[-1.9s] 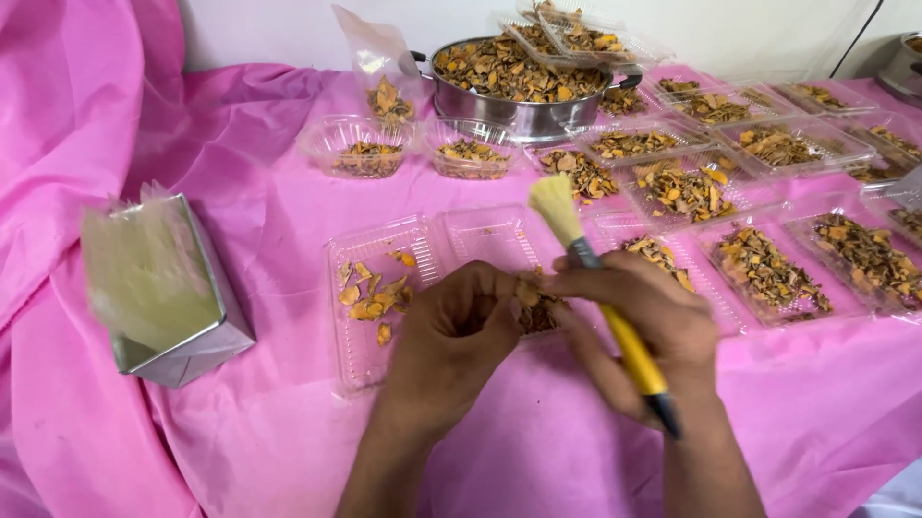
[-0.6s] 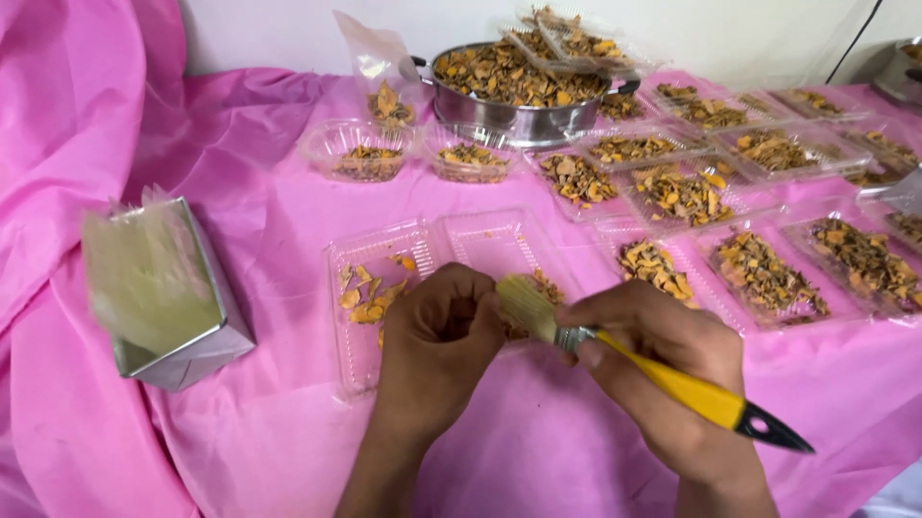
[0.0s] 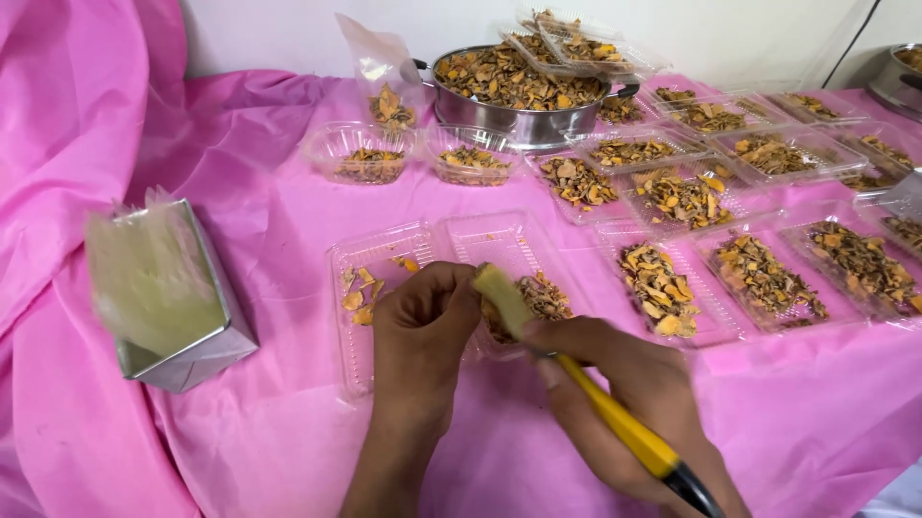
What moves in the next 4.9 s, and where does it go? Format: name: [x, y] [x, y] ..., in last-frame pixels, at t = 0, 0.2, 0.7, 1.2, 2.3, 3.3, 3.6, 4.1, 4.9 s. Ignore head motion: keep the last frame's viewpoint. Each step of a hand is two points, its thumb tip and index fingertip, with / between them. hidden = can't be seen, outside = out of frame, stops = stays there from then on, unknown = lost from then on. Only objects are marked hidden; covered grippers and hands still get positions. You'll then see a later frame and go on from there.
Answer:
yellow-handled paintbrush: [594, 394] [648, 314] [559, 285] [559, 298] [635, 286] [597, 315] [597, 311] [612, 314] [615, 375]
dried turmeric slice: [480, 273] [448, 265] hidden hidden hidden hidden hidden hidden hidden
dried turmeric slice: hidden hidden hidden hidden [524, 281] [504, 277] [526, 292] [514, 285] [494, 274]
left hand: [473, 281]/[481, 299] [445, 292]/[449, 302] [434, 294]/[441, 310] [454, 291]/[453, 317] [517, 291]/[518, 312] [495, 294]/[502, 309] [510, 299]/[516, 315] [529, 321]/[530, 327] [487, 294]/[499, 305]
right hand: [557, 366]/[545, 332] [598, 296]/[577, 295] [530, 301]/[516, 311] [528, 322]/[525, 327] [592, 265]/[590, 226] [560, 298]/[543, 284] [551, 304]/[541, 294] [563, 298]/[554, 278] [578, 342]/[560, 327]

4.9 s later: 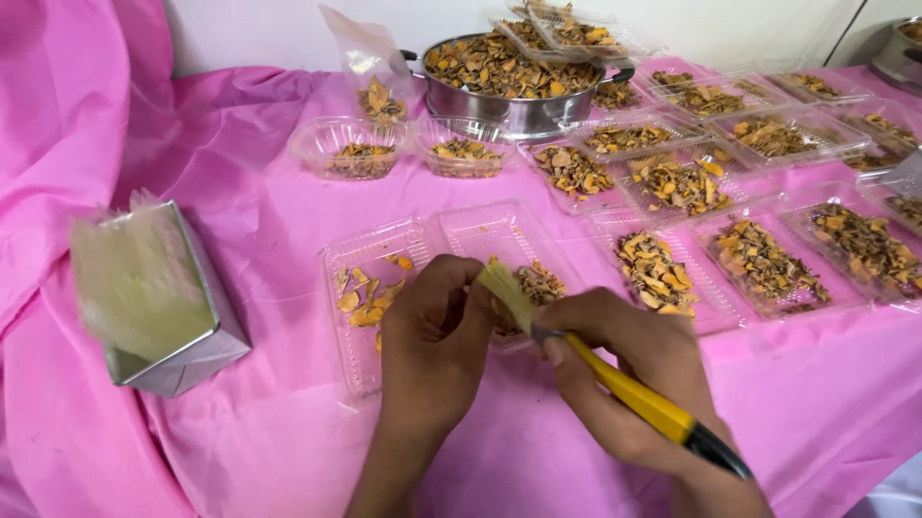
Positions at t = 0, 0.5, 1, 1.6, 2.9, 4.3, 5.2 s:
yellow-handled paintbrush: [608, 373] [585, 285] [572, 285] [565, 293] [677, 325] [616, 308] [650, 379]
dried turmeric slice: hidden hidden hidden hidden [523, 290] [533, 305] [501, 294]
left hand: [479, 291]/[491, 302] [448, 291]/[452, 315] [457, 292]/[463, 317] [460, 294]/[465, 318] [520, 299]/[500, 324] [520, 312]/[530, 319] [493, 322]/[481, 331]
right hand: [570, 339]/[552, 324] [576, 290]/[530, 288] [527, 305]/[523, 297] [533, 311]/[524, 313] [627, 306]/[645, 249] [546, 293]/[541, 304] [589, 352]/[567, 320]

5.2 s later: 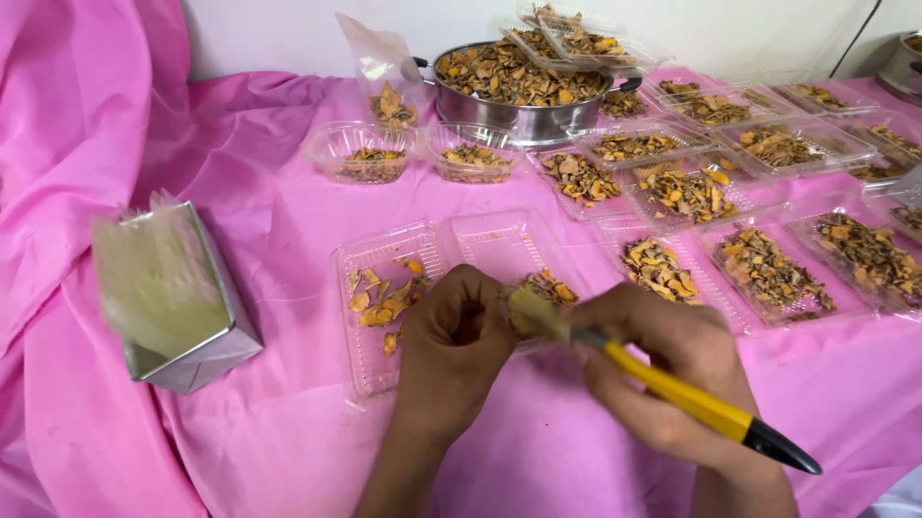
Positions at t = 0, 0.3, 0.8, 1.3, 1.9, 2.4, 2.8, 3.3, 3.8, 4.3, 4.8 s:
yellow-handled paintbrush: [651, 377] [653, 322] [609, 275] [640, 270] [638, 286] [695, 322] [635, 361] [646, 362] [630, 338] [623, 326] [617, 340]
orange dried turmeric slice: hidden hidden [546, 275] [564, 274] [549, 289] [516, 288] [500, 279] [501, 283] [509, 287] [540, 299] [422, 294]
left hand: [498, 322]/[486, 330] [489, 320]/[482, 328] [454, 298]/[449, 329] [502, 300]/[512, 306] [538, 304]/[547, 313] [506, 305]/[499, 317] [493, 300]/[489, 305] [492, 300]/[488, 309] [501, 303]/[491, 317] [523, 307]/[523, 320] [518, 327]/[502, 341]
right hand: [592, 351]/[570, 320] [582, 304]/[577, 283] [574, 287]/[548, 274] [577, 276]/[571, 275] [554, 290]/[554, 280] [627, 282]/[583, 299] [601, 354]/[569, 321] [604, 337]/[577, 312] [581, 312]/[566, 294] [559, 312]/[548, 303] [560, 315]/[565, 282]

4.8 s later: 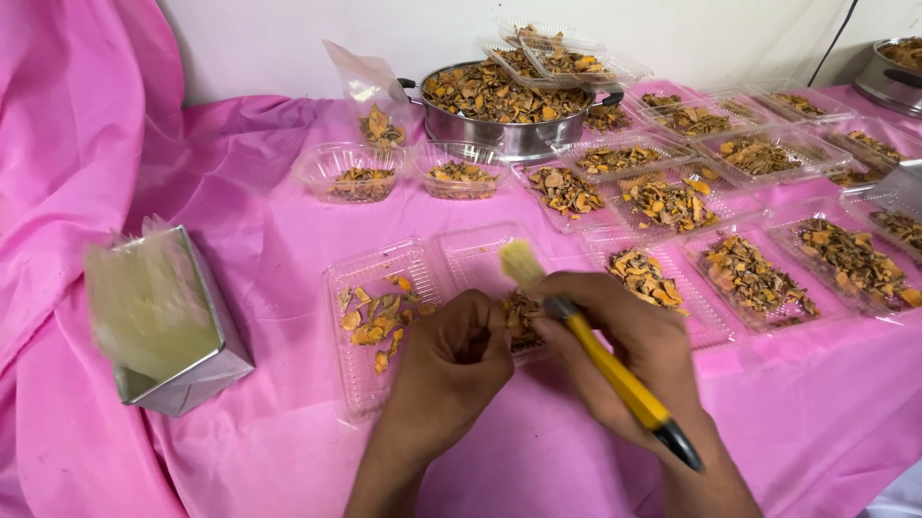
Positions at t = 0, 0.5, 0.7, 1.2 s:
yellow-handled paintbrush: [596, 351] [622, 354] [602, 308] [627, 306]
orange dried turmeric slice: [409, 310] [295, 308] [295, 308] hidden
left hand: [503, 341]/[487, 354] [468, 314]/[464, 326] [413, 312]/[411, 323] [295, 316]/[296, 310]
right hand: [541, 327]/[545, 296] [564, 327]/[558, 304] [554, 289]/[541, 276] [578, 288]/[563, 279]

